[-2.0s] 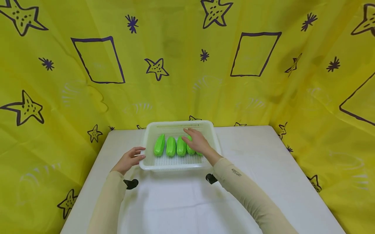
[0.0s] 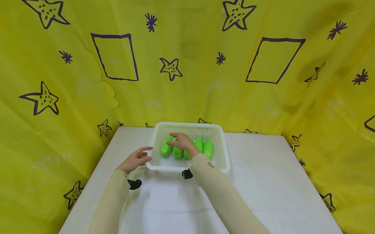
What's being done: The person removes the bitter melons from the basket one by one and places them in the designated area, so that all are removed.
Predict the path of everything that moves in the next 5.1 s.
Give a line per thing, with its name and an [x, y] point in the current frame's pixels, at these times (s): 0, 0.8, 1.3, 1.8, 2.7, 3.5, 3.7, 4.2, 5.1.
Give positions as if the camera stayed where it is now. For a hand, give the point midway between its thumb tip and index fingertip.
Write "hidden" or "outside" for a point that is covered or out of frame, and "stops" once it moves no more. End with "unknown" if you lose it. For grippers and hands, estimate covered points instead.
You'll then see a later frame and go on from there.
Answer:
right hand: [170, 139] [166, 140] [165, 142] [163, 144] [162, 147] [161, 149] [162, 148] [163, 145] [162, 145]

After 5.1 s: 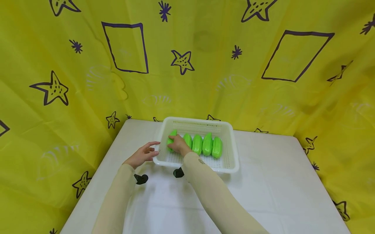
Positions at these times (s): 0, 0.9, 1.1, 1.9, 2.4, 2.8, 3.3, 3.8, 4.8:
green bitter melon: [172, 141] [174, 137] [175, 136] [181, 129] [192, 127] [208, 129] [226, 131] [245, 137] [246, 150]
right hand: [170, 141] [173, 137] [174, 134] [181, 129] [193, 129] [210, 130] [229, 131] [250, 135] [249, 148]

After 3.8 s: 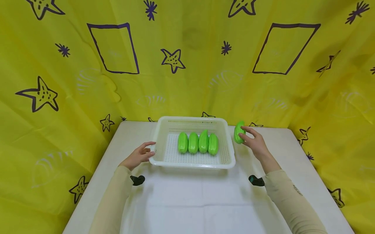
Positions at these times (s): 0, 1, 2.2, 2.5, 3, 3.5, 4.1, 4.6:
green bitter melon: [239, 133] [241, 145] stops
right hand: [244, 130] [244, 143] [244, 144] [245, 143] [247, 142] [253, 139] [251, 125] [238, 121]

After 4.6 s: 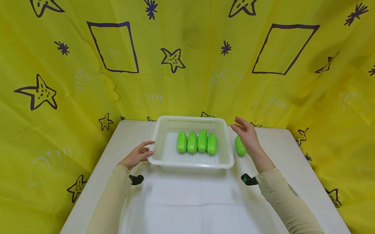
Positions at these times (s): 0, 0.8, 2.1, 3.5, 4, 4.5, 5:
right hand: [237, 121] [218, 125] [207, 128] [186, 131] [184, 130] stops

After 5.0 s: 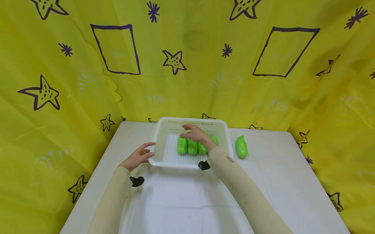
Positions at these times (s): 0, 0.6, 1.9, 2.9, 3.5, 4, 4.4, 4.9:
right hand: [184, 131] [180, 135] [181, 137] [180, 137] [178, 139] [177, 139] [176, 142] [176, 143]

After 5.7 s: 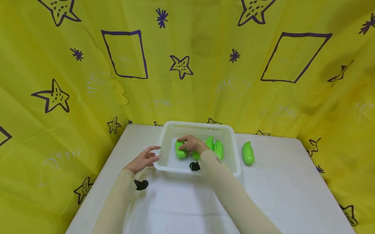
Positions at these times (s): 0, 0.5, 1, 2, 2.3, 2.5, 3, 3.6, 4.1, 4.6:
green bitter melon: [180, 149] [180, 149] [179, 149] [178, 145] [179, 143] [179, 142] [183, 138] [190, 135] [206, 136] [226, 136]
right hand: [180, 146] [179, 146] [179, 146] [178, 142] [179, 140] [180, 138] [183, 135] [191, 132] [209, 133] [231, 133]

